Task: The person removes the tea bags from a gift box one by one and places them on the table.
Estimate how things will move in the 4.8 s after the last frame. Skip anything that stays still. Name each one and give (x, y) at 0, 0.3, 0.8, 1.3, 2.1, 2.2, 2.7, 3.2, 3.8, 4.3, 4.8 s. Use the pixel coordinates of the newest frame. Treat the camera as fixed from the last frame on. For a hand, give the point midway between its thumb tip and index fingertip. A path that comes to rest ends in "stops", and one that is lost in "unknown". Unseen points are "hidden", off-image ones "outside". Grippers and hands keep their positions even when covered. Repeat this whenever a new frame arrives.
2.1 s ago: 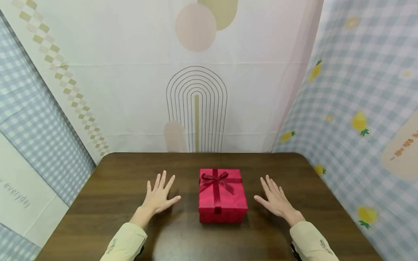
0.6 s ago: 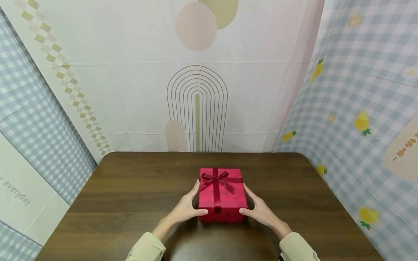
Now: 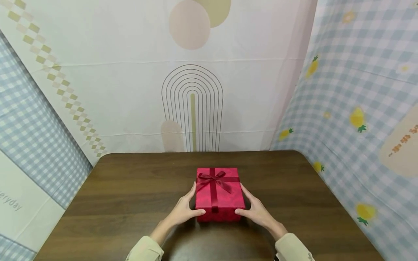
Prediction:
red gift box lid with ribbon bow: (220, 188) (220, 188) (220, 185) (221, 182) (196, 173) (190, 173) (165, 180) (155, 192) (157, 202) stops
left hand: (203, 196) (202, 195) (203, 192) (202, 189) (177, 182) (172, 182) (146, 188) (137, 202) (141, 211) (140, 215) (143, 194)
right hand: (239, 196) (239, 196) (239, 193) (240, 190) (217, 180) (212, 180) (187, 185) (175, 198) (178, 208) (178, 210) (174, 198)

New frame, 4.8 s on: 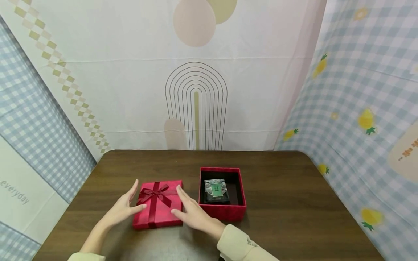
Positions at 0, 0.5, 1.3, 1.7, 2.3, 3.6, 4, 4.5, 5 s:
green-label tea bag: (216, 191) (216, 191) (214, 190) (214, 189) (213, 187) (216, 181) (233, 168) (258, 166) (266, 176)
left hand: (145, 192) (178, 185) (204, 184) unknown
right hand: (176, 196) (207, 175) (219, 185) (220, 189) (219, 182) (219, 181) (240, 168) (265, 168) (272, 177)

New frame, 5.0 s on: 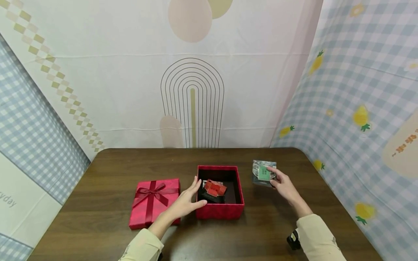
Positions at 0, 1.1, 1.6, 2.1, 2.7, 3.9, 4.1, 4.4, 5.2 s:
green-label tea bag: (264, 173) (257, 185) stops
right hand: (270, 174) (263, 185) (261, 185) (260, 180) (253, 171) (217, 178) (216, 182) (216, 187) (218, 190)

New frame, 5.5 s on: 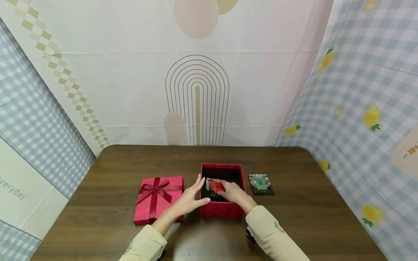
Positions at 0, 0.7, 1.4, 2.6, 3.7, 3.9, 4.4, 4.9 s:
red tea bag: (217, 188) (215, 187) (211, 183) (210, 184) (220, 173) (227, 170) (253, 165) (274, 170)
right hand: (220, 186) (219, 185) (213, 184) (214, 181) (224, 175) (233, 171) (261, 163) (280, 168)

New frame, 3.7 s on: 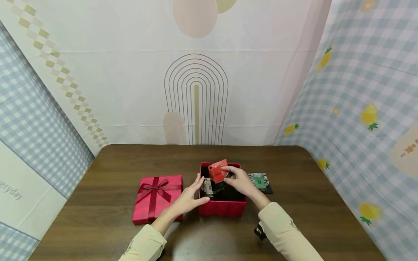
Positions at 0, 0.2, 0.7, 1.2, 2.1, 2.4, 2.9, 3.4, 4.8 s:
red tea bag: (219, 173) (226, 170) (252, 164) (273, 169) (283, 184) stops
right hand: (224, 174) (232, 170) (260, 162) (279, 167) (292, 182) (293, 182) (291, 181) (290, 170) (242, 160)

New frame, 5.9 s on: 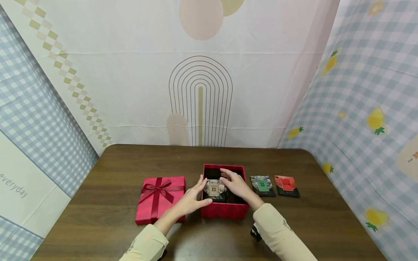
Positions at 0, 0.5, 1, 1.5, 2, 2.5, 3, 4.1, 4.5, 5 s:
beige tea bag: (216, 190) (214, 190) (214, 190) (212, 185) (213, 184) (213, 182) (219, 174) (258, 167) (269, 170) (296, 176)
right hand: (221, 173) (221, 183) (219, 187) (217, 183) (214, 185) (215, 184) (224, 175) (264, 169) (276, 172) (303, 179)

